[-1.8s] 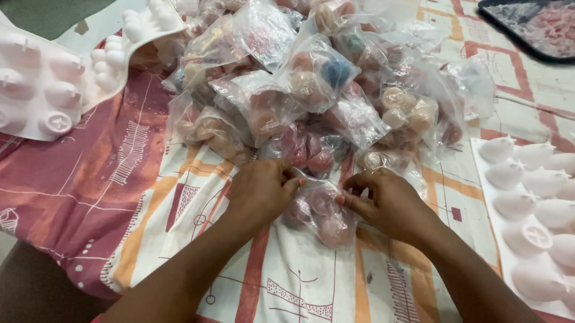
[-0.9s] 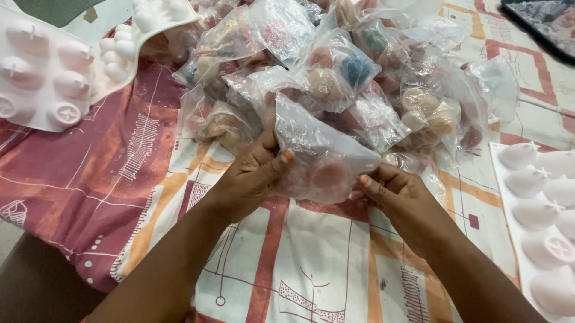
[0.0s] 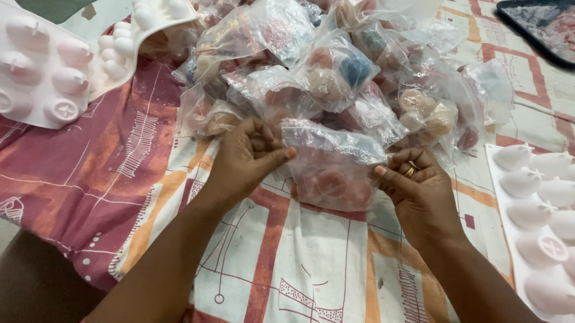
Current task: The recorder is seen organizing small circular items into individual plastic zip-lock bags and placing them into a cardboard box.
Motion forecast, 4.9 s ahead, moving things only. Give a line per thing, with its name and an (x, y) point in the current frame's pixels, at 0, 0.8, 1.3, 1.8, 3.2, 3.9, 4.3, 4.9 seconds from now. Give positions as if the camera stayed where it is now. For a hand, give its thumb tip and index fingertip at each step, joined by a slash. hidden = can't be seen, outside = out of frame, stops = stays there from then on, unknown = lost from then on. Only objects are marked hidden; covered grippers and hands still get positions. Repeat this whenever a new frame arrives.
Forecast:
clear zip bag of pink round pieces: (332, 169) (331, 175) (335, 189) (331, 196) (337, 179) (330, 189) (331, 188) (286, 186)
left hand: (286, 145)/(268, 139) (298, 168)/(302, 138) (303, 177)/(304, 165) (313, 183)/(311, 169) (308, 184)/(308, 131) (295, 157)/(299, 147) (306, 191)/(312, 160) (248, 164)/(260, 168)
right hand: (385, 170)/(397, 159) (373, 180)/(373, 156) (375, 173)/(377, 168) (365, 177)/(366, 175) (374, 178)/(385, 147) (377, 174)/(379, 166) (353, 201)/(351, 165) (325, 166)/(319, 177)

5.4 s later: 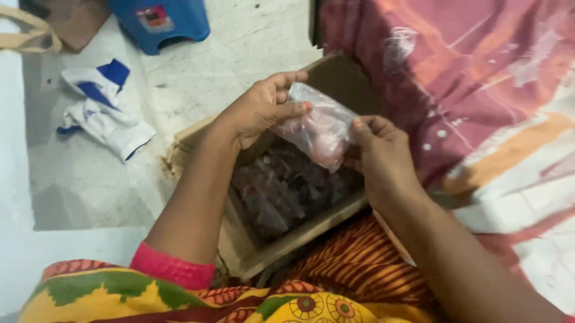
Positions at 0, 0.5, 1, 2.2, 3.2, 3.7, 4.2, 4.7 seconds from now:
clear zip bag of pink round pieces: (316, 126) (300, 187) (305, 188) hidden hidden hidden hidden hidden
left hand: (310, 109)/(307, 76) (297, 174)/(299, 166) (302, 182)/(301, 169) (334, 124)/(328, 120) outside outside outside outside
right hand: (356, 116)/(348, 125) (325, 190)/(327, 190) (324, 192)/(326, 191) (341, 143)/(354, 132) outside outside outside outside

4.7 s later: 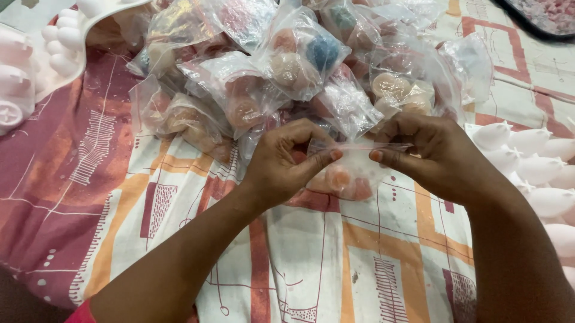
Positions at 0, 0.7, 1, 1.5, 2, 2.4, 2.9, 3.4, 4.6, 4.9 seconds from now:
clear zip bag of orange and peach round pieces: (349, 172) (338, 172) (338, 175) (334, 169) (333, 169) (331, 169) (331, 165) (345, 157) (210, 181) outside
left hand: (335, 157)/(330, 152) (336, 158)/(332, 154) (340, 164)/(335, 155) (333, 155)/(327, 149) (332, 153)/(326, 149) (331, 153)/(327, 150) (327, 144)/(318, 143) (324, 140)/(316, 139) (169, 175)/(181, 179) outside
right hand: (377, 159)/(379, 154) (360, 160)/(362, 156) (353, 161)/(354, 155) (354, 153)/(357, 150) (359, 151)/(361, 147) (360, 153)/(362, 151) (375, 146)/(379, 142) (389, 133)/(391, 132) (257, 143)/(267, 129) (16, 306)/(18, 272)

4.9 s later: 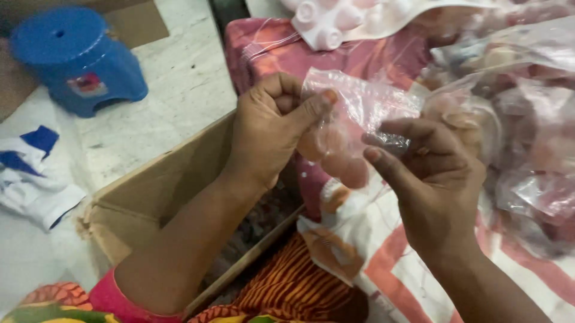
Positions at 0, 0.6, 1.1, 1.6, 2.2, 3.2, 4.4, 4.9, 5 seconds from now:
clear zip bag of orange and peach round pieces: (352, 126) (263, 161) (287, 193) (290, 202) hidden hidden hidden hidden hidden
clear zip bag of white and coral round pieces: (445, 90) (445, 90) (445, 90) (445, 90) (445, 90) (455, 99) (504, 180) (505, 183) (507, 183)
left hand: (325, 97)/(317, 96) (236, 149)/(234, 144) (277, 177)/(275, 179) (288, 195)/(286, 186) (264, 164)/(264, 153) (469, 71)/(462, 71) (521, 156)/(518, 151) (505, 150)/(495, 145) (504, 151)/(492, 147)
right hand: (375, 155)/(388, 138) (278, 146)/(276, 157) (297, 189)/(304, 187) (294, 189)/(300, 185) (262, 171)/(265, 164) (500, 170)/(497, 157) (563, 169)/(560, 171) (559, 184)/(562, 189) (563, 186)/(567, 188)

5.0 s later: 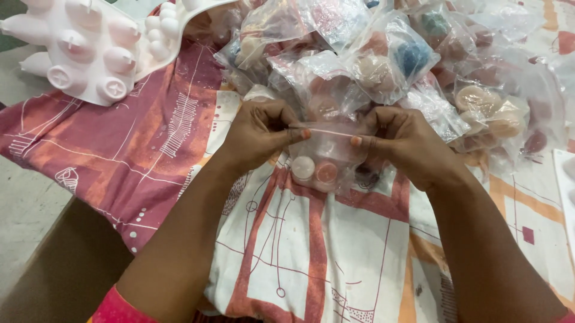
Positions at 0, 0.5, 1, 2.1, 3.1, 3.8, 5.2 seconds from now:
left hand: (304, 134)/(296, 134) (302, 137)/(297, 130) (305, 139)/(300, 131) (316, 144)/(313, 140) (319, 144)/(315, 139) (318, 145)/(316, 141) (303, 138)/(294, 136)
right hand: (353, 142)/(359, 141) (360, 142)/(364, 140) (351, 144)/(353, 140) (338, 146)/(341, 142) (333, 146)/(332, 138) (326, 145)/(327, 143) (356, 145)/(363, 149)

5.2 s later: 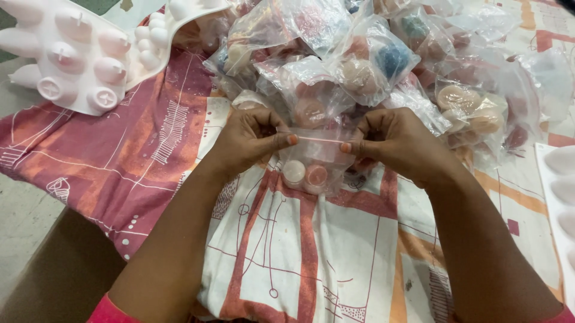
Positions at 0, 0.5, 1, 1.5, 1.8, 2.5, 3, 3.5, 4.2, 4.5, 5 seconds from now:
clear zip bag of white and coral round pieces: (313, 161) (308, 141) (302, 125) (312, 125) (306, 134) (86, 241) (178, 259) (207, 252) (203, 242) (221, 244) hidden
left hand: (294, 141)/(285, 139) (290, 135)/(293, 138) (274, 105)/(250, 90) (298, 139)/(288, 89) (286, 124)/(286, 112) (80, 271)/(44, 202) (180, 267)/(165, 247) (215, 260)/(192, 249) (204, 244)/(194, 235) (225, 244)/(212, 231) (182, 261)/(180, 252)
right hand: (345, 146)/(353, 150) (339, 149)/(338, 140) (336, 125)/(336, 117) (334, 132)/(339, 98) (327, 130)/(337, 126) (128, 238)/(136, 222) (137, 275)/(137, 241) (128, 252)/(132, 230) (214, 238)/(211, 236) (215, 239)/(214, 236) (198, 251)/(200, 244)

